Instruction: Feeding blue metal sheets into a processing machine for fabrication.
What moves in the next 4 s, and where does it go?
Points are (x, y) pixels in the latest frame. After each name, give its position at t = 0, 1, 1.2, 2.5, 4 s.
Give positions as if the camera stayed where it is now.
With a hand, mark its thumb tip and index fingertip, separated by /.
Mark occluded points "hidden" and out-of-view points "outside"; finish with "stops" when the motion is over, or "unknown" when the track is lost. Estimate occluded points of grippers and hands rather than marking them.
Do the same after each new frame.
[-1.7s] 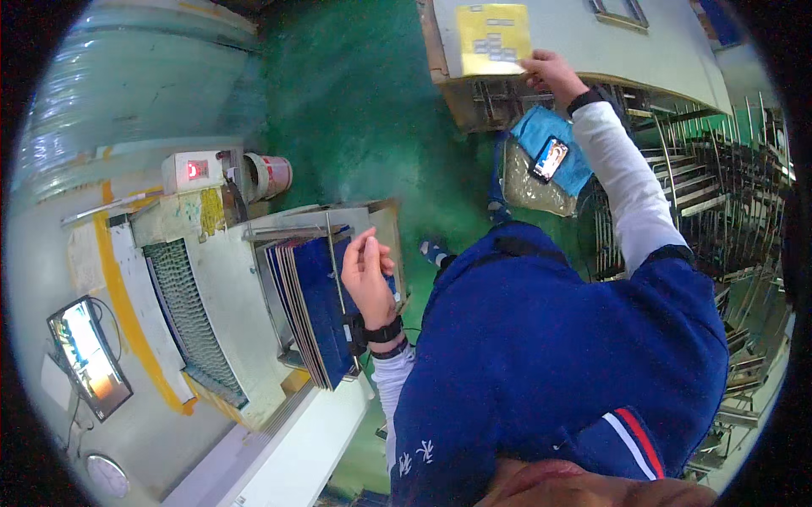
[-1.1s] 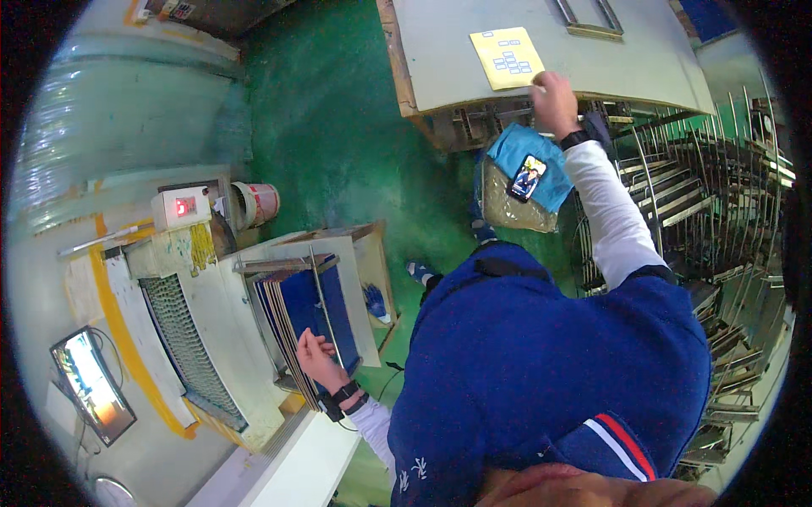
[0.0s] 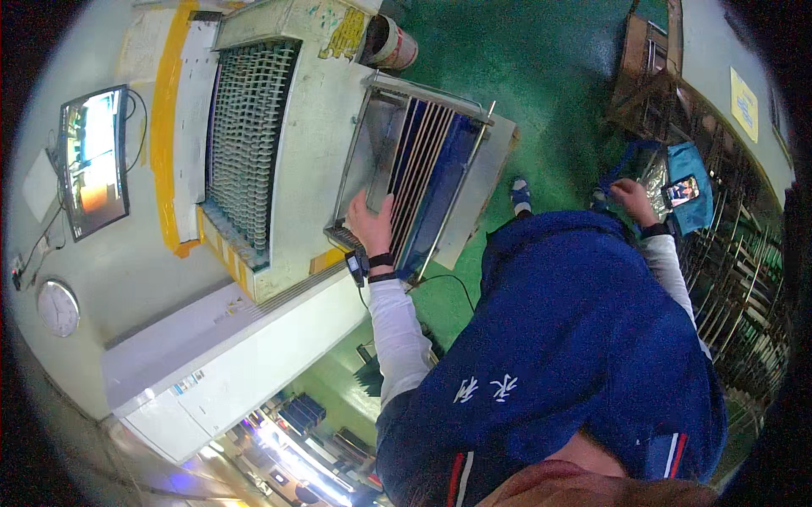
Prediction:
blue metal sheet: (395, 171) (388, 169) (386, 164) (241, 140) (226, 124)
left hand: (388, 200)/(364, 193) (381, 203)/(374, 205) (379, 199)/(369, 198) (234, 183)/(232, 176) (242, 137)/(232, 141)
right hand: (615, 189)/(615, 188) (597, 213)/(599, 210) (604, 211)/(605, 210) (596, 208)/(596, 212) (560, 224)/(567, 225)

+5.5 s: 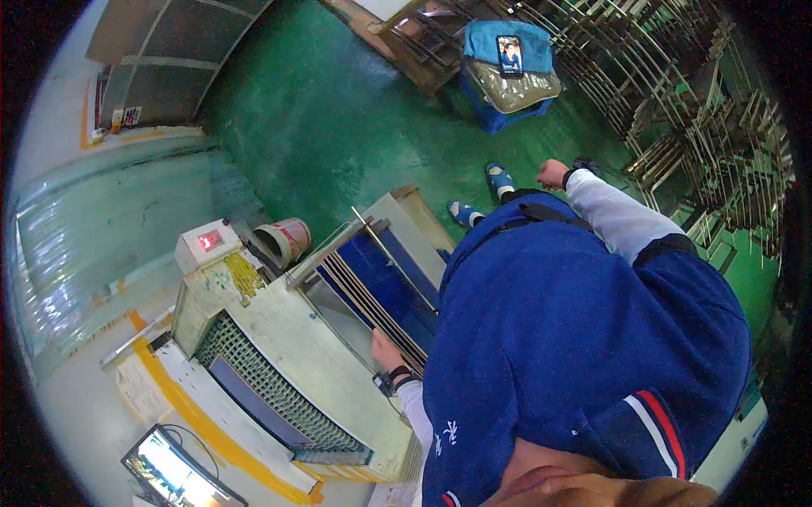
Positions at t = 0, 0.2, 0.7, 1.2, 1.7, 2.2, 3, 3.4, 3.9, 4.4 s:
blue metal sheet: (364, 317) (363, 317) (350, 318) (262, 422) (257, 410) (276, 396) (264, 386) (265, 393) stops
left hand: (376, 332)/(384, 332) (382, 335)/(385, 339) (374, 341)/(366, 342) (293, 464)/(298, 476) (287, 429)/(280, 426) (305, 383)/(292, 392) (294, 379)/(282, 390) (371, 328)/(369, 326) (378, 335)/(390, 330) (376, 333)/(385, 335)
right hand: (540, 178)/(544, 183) (540, 176)/(546, 181) (537, 174)/(542, 178) (510, 164)/(514, 166) (523, 166)/(529, 168) (534, 174)/(536, 171) (522, 176)/(525, 177) (519, 180)/(522, 181) (525, 174)/(528, 176) (540, 173)/(543, 175)

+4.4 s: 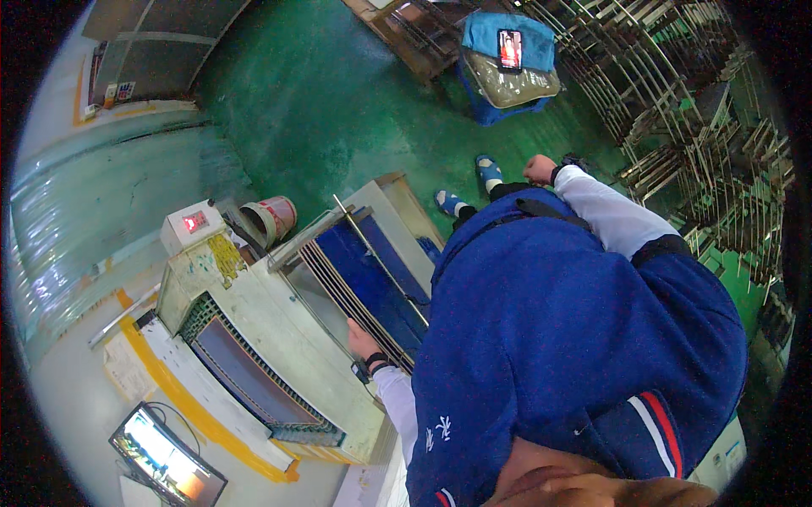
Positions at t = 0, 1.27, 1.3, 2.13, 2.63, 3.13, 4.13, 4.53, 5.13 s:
blue metal sheet: (350, 304) (352, 307) (351, 307) (321, 339) (251, 419) (262, 367) (261, 361) stops
left hand: (351, 321)/(361, 323) (355, 319)/(355, 322) (356, 319)/(356, 322) (317, 372)/(320, 384) (286, 466)/(279, 466) (302, 403)/(304, 404) (294, 364)/(290, 354) stops
right hand: (527, 173)/(530, 176) (530, 180)/(536, 184) (528, 180)/(535, 184) (500, 183)/(505, 186) (484, 183)/(488, 183) (506, 178)/(511, 177) (495, 184)/(500, 185) stops

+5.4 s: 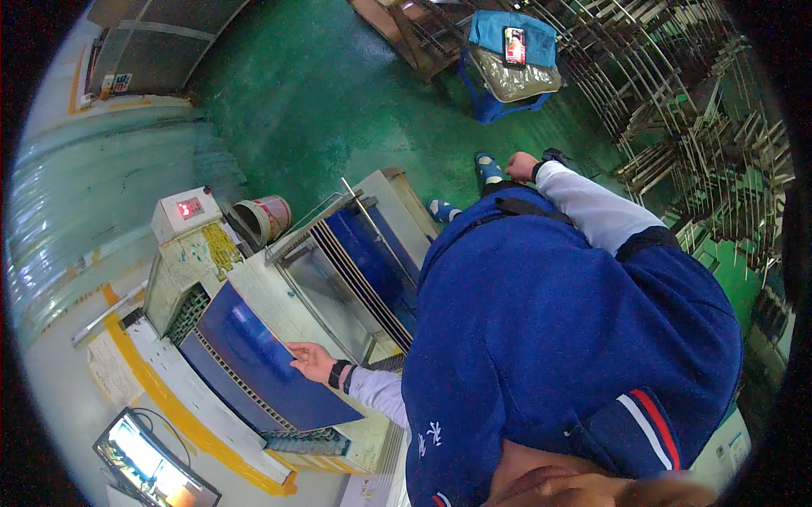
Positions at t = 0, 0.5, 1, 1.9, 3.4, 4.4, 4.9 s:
blue metal sheet: (258, 360) (251, 370) (237, 388) (234, 369) (249, 368) stops
left hand: (290, 362)/(283, 351) (285, 366)/(280, 364) (279, 364)/(275, 352) (271, 363)/(268, 349) (353, 302)/(361, 297) (362, 301)/(370, 301) (360, 304)/(368, 302)
right hand: (508, 171)/(511, 173) (504, 174)/(511, 175) (514, 162)/(518, 164) (512, 172)/(517, 172) (512, 175)/(513, 174) (527, 170)/(529, 170) (532, 166)/(533, 166)

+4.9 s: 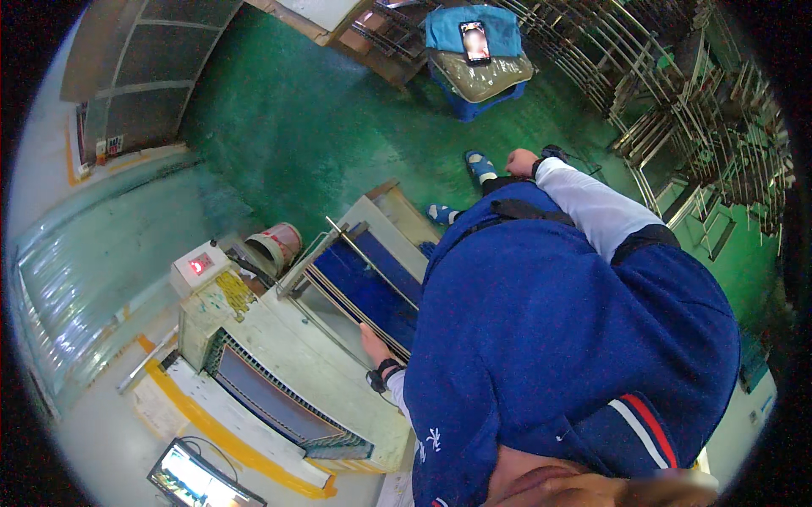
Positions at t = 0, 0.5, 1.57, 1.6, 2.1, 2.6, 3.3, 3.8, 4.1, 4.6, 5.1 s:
blue metal sheet: (354, 317) (353, 317) (353, 313) (353, 314) (351, 316) (349, 319) (350, 319) (340, 337) (323, 365) (280, 433) (288, 394)
left hand: (362, 327)/(371, 322) (362, 327)/(372, 325) (363, 324)/(371, 322) (363, 324)/(371, 323) (365, 324)/(367, 327) (362, 327)/(360, 333) (364, 325)/(369, 332) (360, 357)/(358, 362) (332, 413)/(320, 414) (318, 466)/(308, 469) (327, 424)/(324, 421)
right hand: (508, 170)/(510, 168) (519, 168)/(521, 167) (520, 162)/(523, 162) (519, 162)/(522, 162) (519, 163)/(523, 163) (518, 168)/(522, 167) (515, 171)/(518, 169) (500, 171)/(505, 171) (486, 173)/(491, 172) (474, 175)/(480, 175) (473, 176)/(481, 178)

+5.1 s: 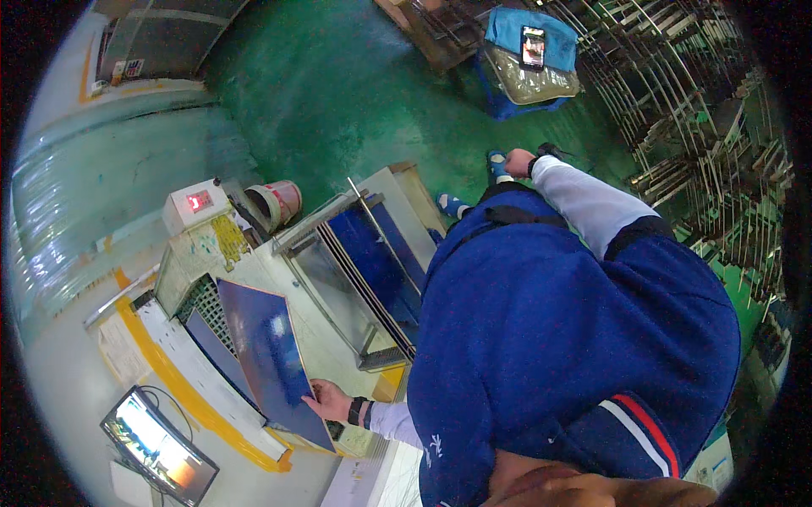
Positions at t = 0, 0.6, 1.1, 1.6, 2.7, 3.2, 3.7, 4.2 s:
blue metal sheet: (269, 357) (275, 364) (277, 355) (278, 352) (246, 359) stops
left hand: (304, 397)/(301, 392) (309, 391)/(306, 385) (313, 375)/(310, 369) (316, 365)/(317, 360) (276, 356)/(278, 345) (288, 337)/(299, 326) (375, 304)/(380, 304) (370, 307)/(377, 303)
right hand: (506, 172)/(512, 176) (513, 172)/(518, 176) (514, 172)/(520, 176) (530, 168)/(534, 168) (527, 168)/(532, 172) (522, 177)/(529, 179) stops

